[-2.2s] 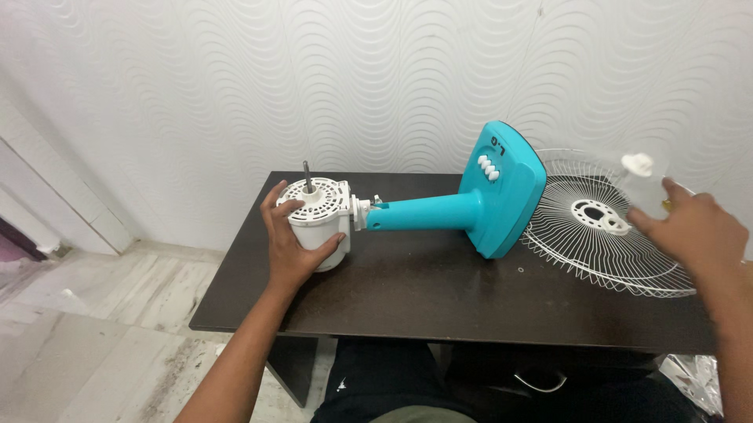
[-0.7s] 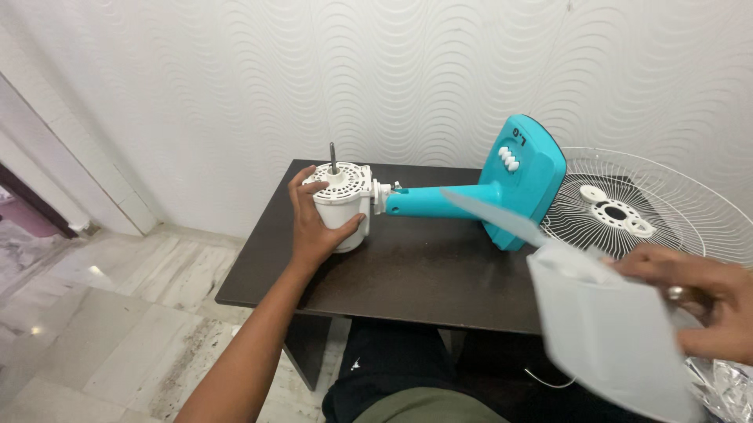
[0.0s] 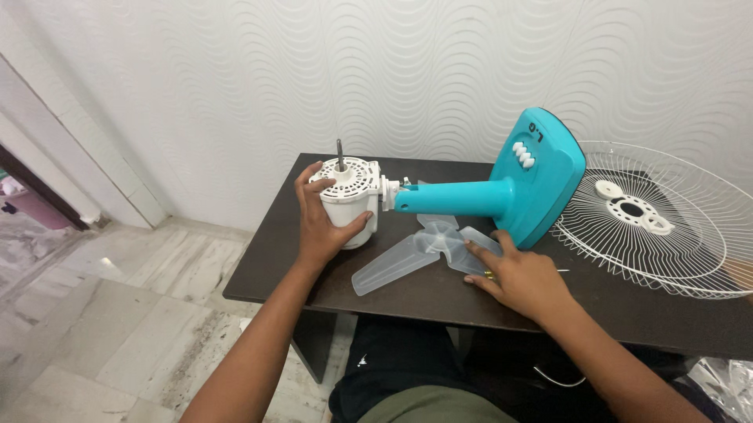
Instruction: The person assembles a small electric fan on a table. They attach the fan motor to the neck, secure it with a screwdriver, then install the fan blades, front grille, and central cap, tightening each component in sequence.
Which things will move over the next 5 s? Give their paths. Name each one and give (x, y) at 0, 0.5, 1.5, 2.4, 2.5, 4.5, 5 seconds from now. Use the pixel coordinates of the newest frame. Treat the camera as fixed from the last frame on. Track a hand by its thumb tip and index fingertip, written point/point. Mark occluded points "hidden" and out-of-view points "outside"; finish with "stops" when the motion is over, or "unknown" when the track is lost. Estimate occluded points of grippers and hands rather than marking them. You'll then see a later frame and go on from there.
white wire fan grille: (632, 210) (632, 210) (632, 210) (632, 210) (632, 210) outside (344, 131)
white plastic lock ring: (658, 224) (655, 224) (462, 281) stops
white round blade cap: (608, 189) (608, 189) (608, 189) (610, 192) (620, 168) (459, 272) (459, 272)
yellow-handled screwdriver: (492, 275) (672, 199) (489, 293) (623, 193) (637, 180) hidden (451, 226)
left hand: (371, 213)/(332, 178) (370, 214)/(331, 179) (370, 214)/(331, 178) (370, 216)/(330, 179) (369, 216)/(330, 178) (372, 216)/(335, 179) (373, 225)/(351, 191)
right hand: (466, 281)/(464, 239) (660, 201)/(668, 201) (464, 300)/(462, 281) (601, 201)/(617, 193) (609, 173)/(627, 172) (689, 163)/(695, 137) (439, 218)/(434, 203)

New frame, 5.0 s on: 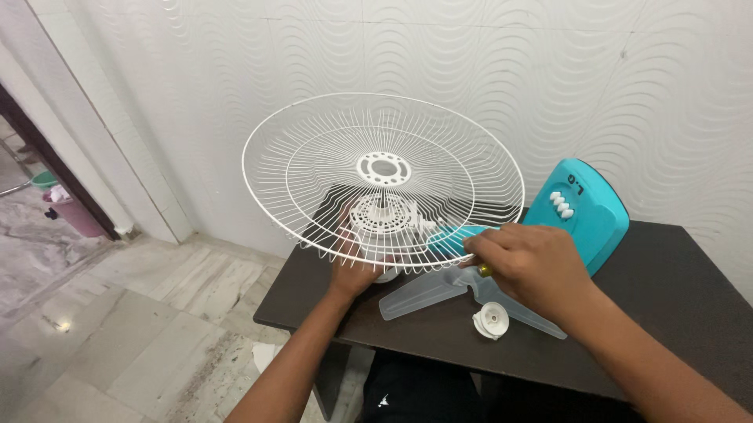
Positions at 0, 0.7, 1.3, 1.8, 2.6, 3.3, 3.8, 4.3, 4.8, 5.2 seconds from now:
white wire fan grille: (384, 168) (384, 193) (379, 207) (379, 207) (378, 215) (377, 207) (377, 209) (379, 209) (382, 208) (387, 213)
yellow-handled screwdriver: (485, 269) (500, 280) (514, 252) (517, 244) (542, 208) (519, 208) (507, 182) (510, 192) (502, 166) (497, 174)
right hand: (472, 260)/(469, 246) (487, 276)/(482, 262) (507, 261)/(488, 242) (510, 243)/(499, 239) (523, 205)/(505, 185) (497, 210)/(496, 184) (488, 192)/(481, 162) (491, 203)/(486, 171) (493, 178)/(479, 149) (483, 181)/(472, 160)

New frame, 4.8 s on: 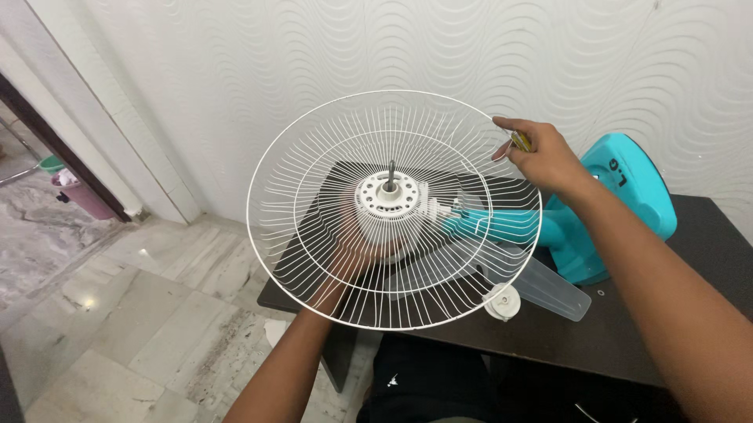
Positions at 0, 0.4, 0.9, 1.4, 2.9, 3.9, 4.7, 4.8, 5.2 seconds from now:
white plastic lock ring: (499, 307) (499, 307) (499, 307) (499, 307) (499, 307) (499, 307) (503, 313) (503, 309) (515, 303)
white round blade cap: (505, 301) (505, 301) (505, 301) (505, 301) (505, 301) (569, 322) hidden hidden hidden
yellow-handled screwdriver: (521, 141) (515, 150) (522, 161) (541, 231) (554, 295) (595, 340) (519, 318) (518, 323) (533, 317)
right hand: (511, 154)/(496, 122) (500, 158)/(487, 134) (507, 173)/(505, 145) (497, 232)/(502, 199) (515, 270)/(517, 238) (553, 341)/(580, 314) (501, 325)/(497, 293) (502, 322)/(508, 298) (524, 325)/(521, 299)

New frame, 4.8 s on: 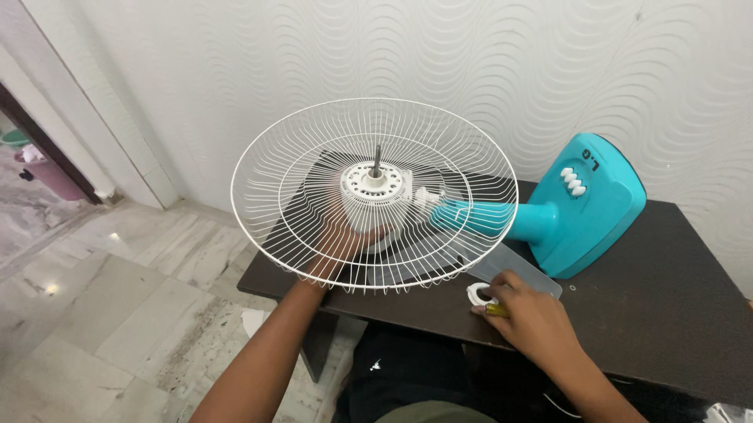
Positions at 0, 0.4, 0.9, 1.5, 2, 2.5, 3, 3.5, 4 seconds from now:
white plastic lock ring: (481, 295) (493, 290) (562, 230) (377, 155) (379, 179) (386, 177) stops
yellow-handled screwdriver: (495, 310) (509, 305) (582, 259) (399, 156) (402, 167) (416, 162) (420, 159) (417, 163) (417, 167)
left hand: (387, 231)/(360, 190) (391, 232)/(367, 190) (394, 234)/(374, 193) (317, 241)/(314, 210) (360, 194)/(363, 153) (374, 185)/(379, 172) (371, 174)/(377, 138) (374, 158)/(377, 133) (371, 182)/(375, 136)
right hand: (481, 309)/(487, 286) (501, 312)/(498, 288) (555, 248)/(559, 234) (383, 170)/(388, 158) (390, 187)/(395, 148) (392, 191)/(394, 165) (398, 206)/(399, 162) (396, 207)/(405, 169) (398, 209)/(402, 172)

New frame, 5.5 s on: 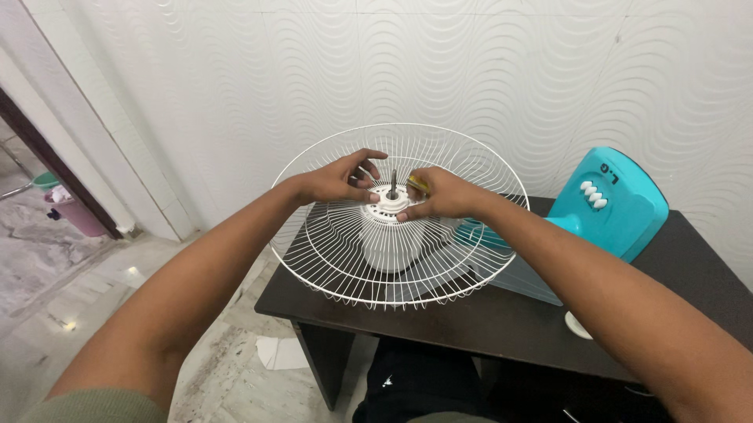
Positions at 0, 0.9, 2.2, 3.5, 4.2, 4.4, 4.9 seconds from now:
right hand: (398, 225)/(406, 191) (399, 225)/(407, 189) (396, 221)/(391, 181) (387, 224)/(405, 191) (387, 228)/(404, 193) (386, 230)/(407, 194) (391, 224)/(410, 196)

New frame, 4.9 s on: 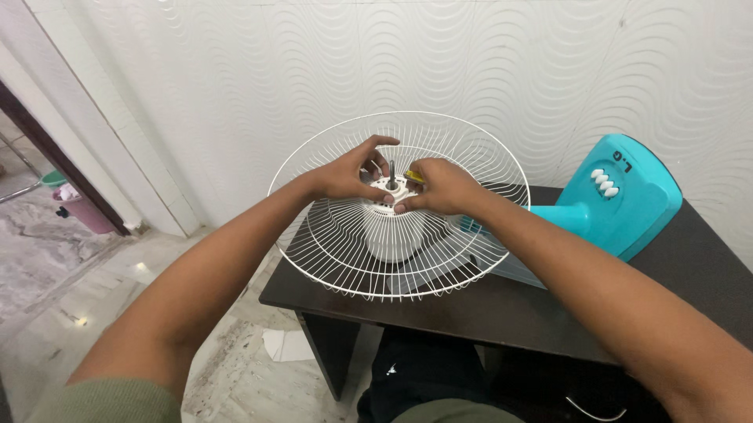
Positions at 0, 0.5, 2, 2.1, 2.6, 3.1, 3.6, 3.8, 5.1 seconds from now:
translucent three-blade fan propeller: (485, 257) (485, 257) (485, 257) (485, 257) (485, 257) (485, 257) (474, 258) (473, 257) (394, 121)
white round blade cap: (578, 314) (578, 314) (578, 314) (578, 314) (578, 314) (585, 315) (590, 314) (602, 317) (633, 311)
yellow-handled screwdriver: (414, 176) (409, 181) (415, 175) (419, 175) (478, 158) (599, 303) (608, 311) (622, 313) (659, 312)
left hand: (386, 204)/(395, 143) (384, 203)/(395, 142) (391, 203)/(396, 152) (388, 204)/(400, 151) (384, 206)/(397, 155) (408, 207)/(405, 188) (469, 274)/(478, 243) (461, 271)/(475, 251) (345, 122)/(384, 109)
right hand: (397, 217)/(416, 188) (390, 219)/(393, 179) (404, 213)/(414, 182) (408, 210)/(419, 185) (457, 170)/(462, 164) (569, 308)/(585, 300) (593, 326)/(590, 304) (606, 325)/(603, 306) (631, 316)/(630, 304)

